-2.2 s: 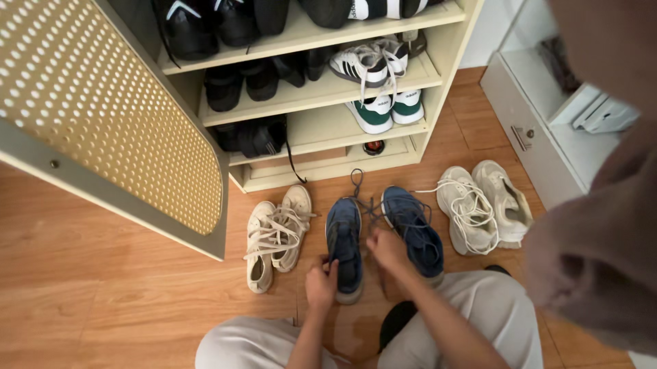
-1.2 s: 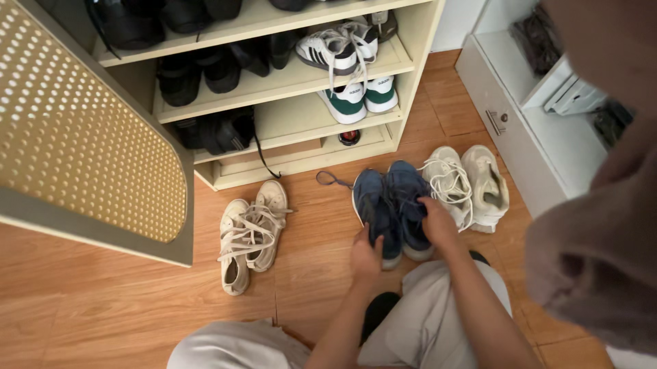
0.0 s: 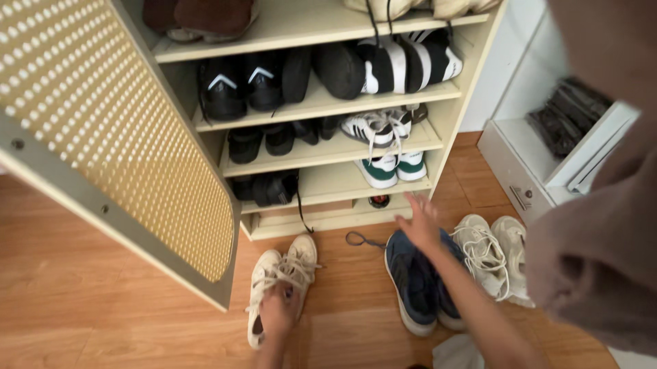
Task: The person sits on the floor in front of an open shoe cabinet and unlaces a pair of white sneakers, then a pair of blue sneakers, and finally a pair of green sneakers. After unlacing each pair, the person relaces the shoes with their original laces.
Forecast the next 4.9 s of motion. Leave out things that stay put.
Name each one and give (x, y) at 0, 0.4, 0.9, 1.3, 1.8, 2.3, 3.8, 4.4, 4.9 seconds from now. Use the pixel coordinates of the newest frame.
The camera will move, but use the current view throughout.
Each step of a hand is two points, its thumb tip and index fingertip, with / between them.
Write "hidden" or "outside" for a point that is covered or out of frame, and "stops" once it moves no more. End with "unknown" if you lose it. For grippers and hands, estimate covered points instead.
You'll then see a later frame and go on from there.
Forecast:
green sneaker with white stripes: (378, 170) (378, 170) (369, 178) (359, 196) (334, 316) (335, 333) (350, 323) stops
green sneaker with white stripes: (411, 165) (404, 163) (399, 171) (397, 182) (371, 301) (373, 322) (378, 318) stops
left hand: (296, 290)/(289, 289) (296, 300)/(289, 297) (299, 294)/(292, 291) (305, 288)/(298, 282) (339, 334)/(327, 338) (332, 355)/(315, 338) (335, 309)/(329, 322) (369, 313)/(359, 311) (369, 318)/(365, 317)
right hand: (397, 217)/(407, 191) (380, 183)/(388, 152) (379, 179)/(389, 160) (381, 223)/(386, 202) outside/(360, 346) (383, 346)/(382, 346) (416, 297)/(418, 292) (380, 317)/(389, 311) (385, 317)/(389, 312)

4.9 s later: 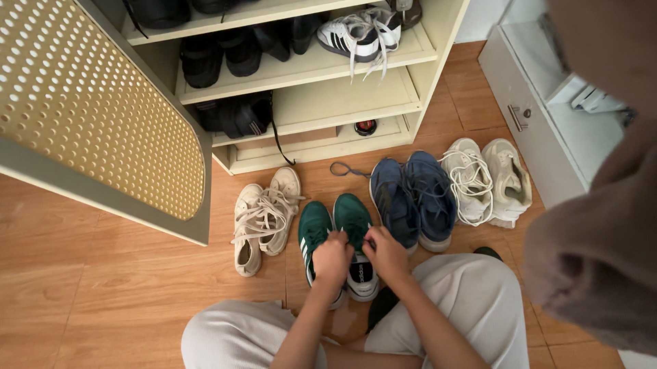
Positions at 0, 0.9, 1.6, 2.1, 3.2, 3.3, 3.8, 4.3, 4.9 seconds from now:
green sneaker with white stripes: (356, 245) (357, 244) (358, 239) (344, 232) (342, 247) (354, 246) stops
left hand: (349, 245)/(345, 244) (319, 224)/(303, 211) (328, 229)/(328, 226) (274, 229)/(282, 235) (262, 237)/(274, 249) (222, 235)/(250, 251) (332, 235)/(320, 223) (346, 243)/(342, 244) (345, 243)/(344, 240)
right hand: (365, 244)/(369, 239) (391, 225)/(397, 208) (383, 217)/(376, 229) (456, 215)/(432, 218) (364, 267)/(371, 249) (369, 265)/(377, 254) (368, 246)/(379, 233) (357, 250)/(359, 236) (367, 251)/(368, 240)

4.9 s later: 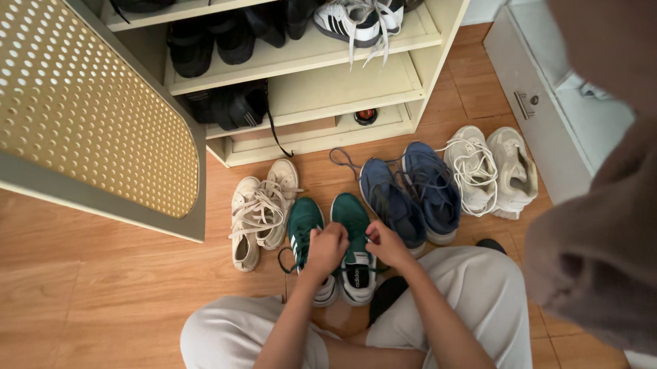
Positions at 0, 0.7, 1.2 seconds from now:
left hand: (345, 239)/(344, 236) (346, 249)/(337, 247) (336, 254)/(333, 253)

